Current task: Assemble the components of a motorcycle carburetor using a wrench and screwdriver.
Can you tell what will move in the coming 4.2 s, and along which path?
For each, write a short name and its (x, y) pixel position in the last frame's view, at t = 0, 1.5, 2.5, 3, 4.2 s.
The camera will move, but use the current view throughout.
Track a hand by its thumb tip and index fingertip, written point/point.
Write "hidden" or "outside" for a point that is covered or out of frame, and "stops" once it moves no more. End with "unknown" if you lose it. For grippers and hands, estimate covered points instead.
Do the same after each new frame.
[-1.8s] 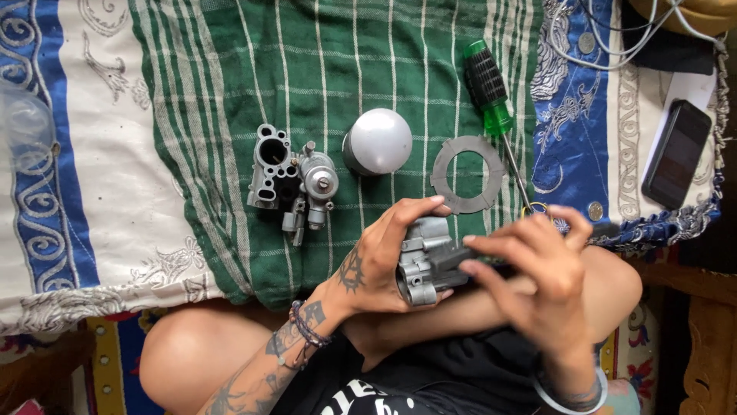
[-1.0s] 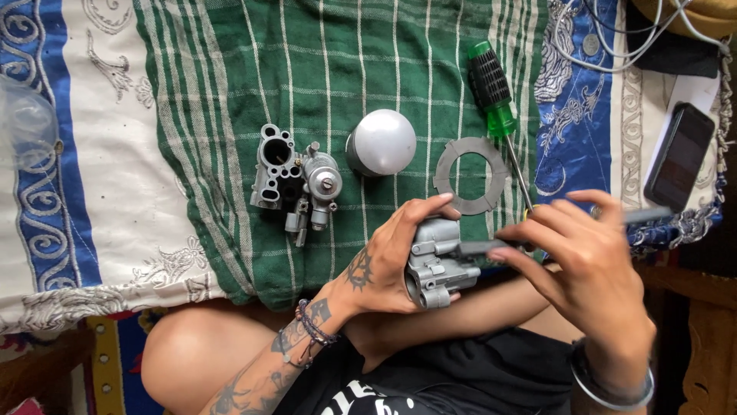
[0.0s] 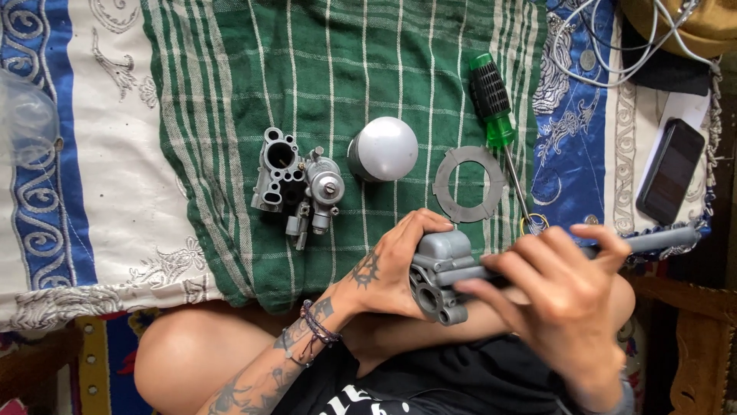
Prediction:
grey metal carburetor: (441, 274) (430, 270) (440, 276) (436, 253) (416, 242)
dark grey toothbrush: (570, 256) (549, 248) (491, 325) (493, 290) (448, 286)
left hand: (453, 314)/(445, 230) (440, 313)/(436, 223) (455, 277)/(436, 227) (442, 290)/(439, 202) (386, 240)/(421, 202)
right hand: (453, 276)/(491, 267) (481, 257)/(501, 252) (457, 306)/(460, 270) (456, 273)/(460, 250) (436, 291)/(433, 258)

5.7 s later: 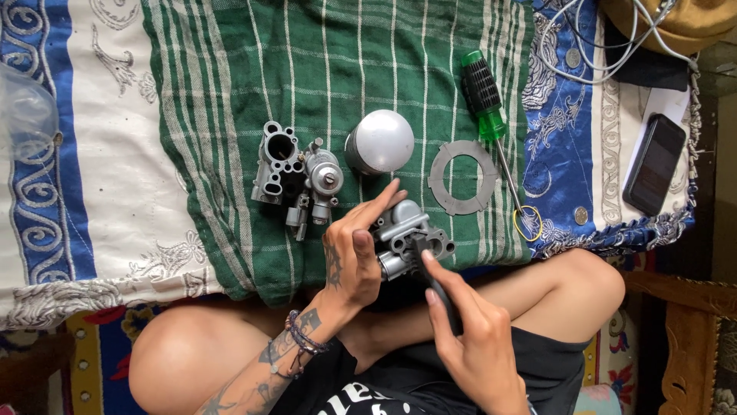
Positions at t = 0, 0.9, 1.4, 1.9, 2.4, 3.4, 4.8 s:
dark grey toothbrush: (443, 294) (497, 244) (531, 239) (507, 261) (509, 259) (472, 187) (496, 233)
right hand: (430, 295)/(426, 258) (414, 257)/(450, 257) (465, 233)/(491, 236) (436, 277)/(467, 268) (438, 273)/(463, 264) (401, 219)/(427, 202) (422, 259)/(449, 245)

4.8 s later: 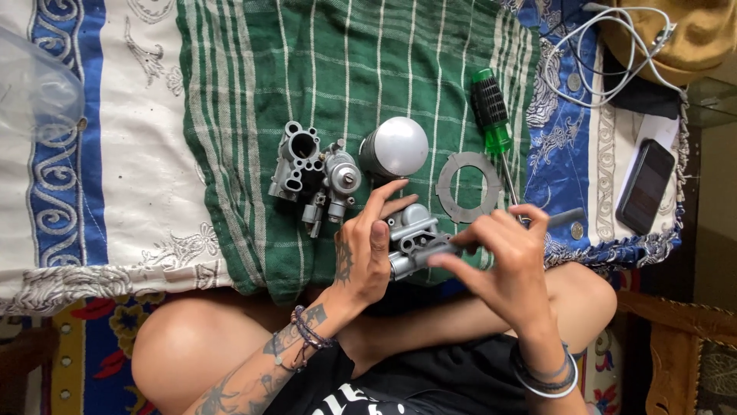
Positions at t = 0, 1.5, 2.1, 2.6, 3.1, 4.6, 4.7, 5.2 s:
dark grey toothbrush: (501, 236) (502, 233) (504, 239) (516, 247) (516, 251) (525, 252) (537, 257) (536, 258)
right hand: (428, 259)/(455, 246) (427, 254)/(452, 243) (427, 253)/(453, 246) (432, 263)/(468, 258) (436, 268)/(475, 265) (456, 258)/(482, 254) (465, 264)/(495, 266) (463, 266)/(493, 262)

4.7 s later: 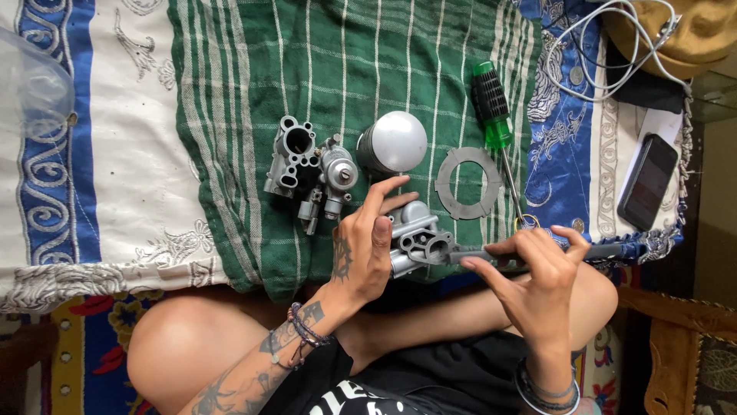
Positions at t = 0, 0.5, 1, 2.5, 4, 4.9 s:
grey metal carburetor: (417, 237) (417, 237) (422, 236) (434, 237) stops
dark grey toothbrush: (536, 252) (535, 253) (503, 261) (429, 305) (472, 277) (480, 280)
left hand: (382, 222)/(408, 179) (382, 221)/(408, 178) (384, 218)/(409, 178) (392, 208)/(423, 197) stops
right hand: (463, 259)/(493, 261) (461, 262)/(491, 258) (441, 268)/(466, 266) (411, 294)/(417, 282) (441, 276)/(447, 271) (426, 282)/(430, 277)

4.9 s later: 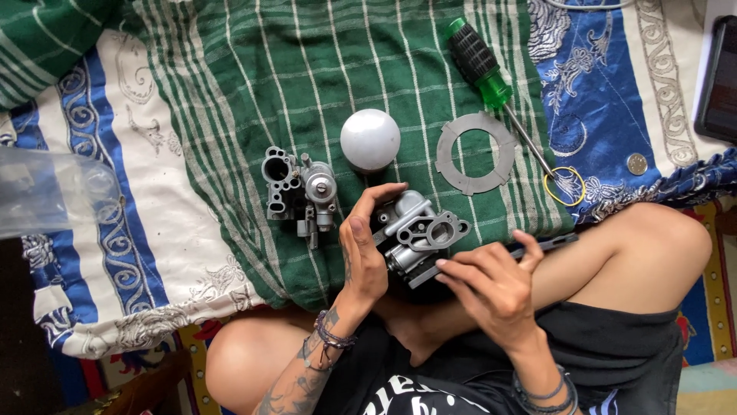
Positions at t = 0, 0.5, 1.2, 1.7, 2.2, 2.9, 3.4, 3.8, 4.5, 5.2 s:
grey metal carburetor: (415, 231) (418, 232) (418, 232) (417, 232) (413, 233) (403, 225) (394, 222) (393, 213) (390, 217) (386, 221)
dark grey toothbrush: (495, 257) (512, 251) (510, 248) (518, 250) (520, 263) (500, 173) (462, 197) (478, 162) (464, 182) (457, 160)
left hand: (352, 218)/(404, 191) (346, 218)/(405, 186) (348, 217)/(408, 187) (346, 215)/(406, 186) (335, 213)/(402, 194) stops
right hand: (438, 270)/(438, 265) (455, 255)/(459, 252) (459, 253)/(464, 253) (460, 254)/(463, 255) (480, 256)/(486, 241) (434, 209)/(447, 201) (404, 286)/(434, 241) (408, 255)/(440, 220) (397, 271)/(425, 231) (391, 242)/(428, 205)

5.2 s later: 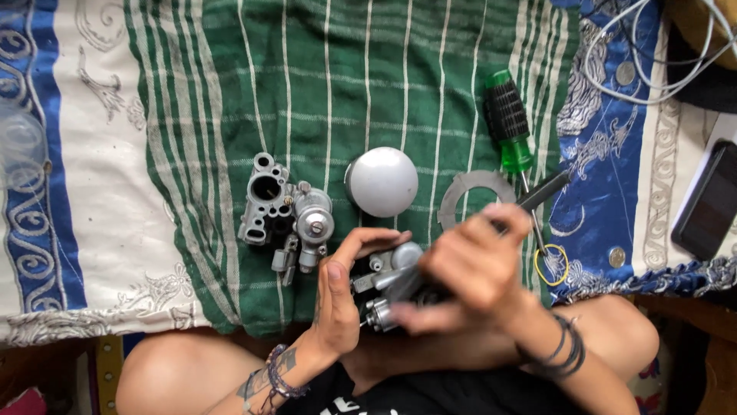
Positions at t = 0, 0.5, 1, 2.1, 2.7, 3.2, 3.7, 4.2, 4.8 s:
grey metal carburetor: (389, 285) (396, 283) (403, 283) (412, 284) (421, 287) (435, 295) (413, 300) (411, 296) (410, 291)
dark grey toothbrush: (484, 233) (468, 272) (482, 277) (519, 260) (500, 257) (496, 254) (521, 240) (501, 224) (495, 230)
left hand: (332, 267)/(398, 237) (337, 267)/(396, 235) (340, 266)/(396, 233) (344, 265)/(398, 233) (403, 318)/(403, 250) (435, 349)/(435, 261) (429, 328)/(410, 271) (427, 321)/(422, 274) (422, 312)/(417, 230)
right hand: (387, 307)/(435, 270) (379, 357)/(432, 318) (403, 366)/(440, 319) (446, 354)/(475, 317) (480, 325)/(477, 232) (478, 305)/(445, 236) (472, 313)/(488, 267) (439, 310)/(462, 253) (429, 294)/(449, 278)

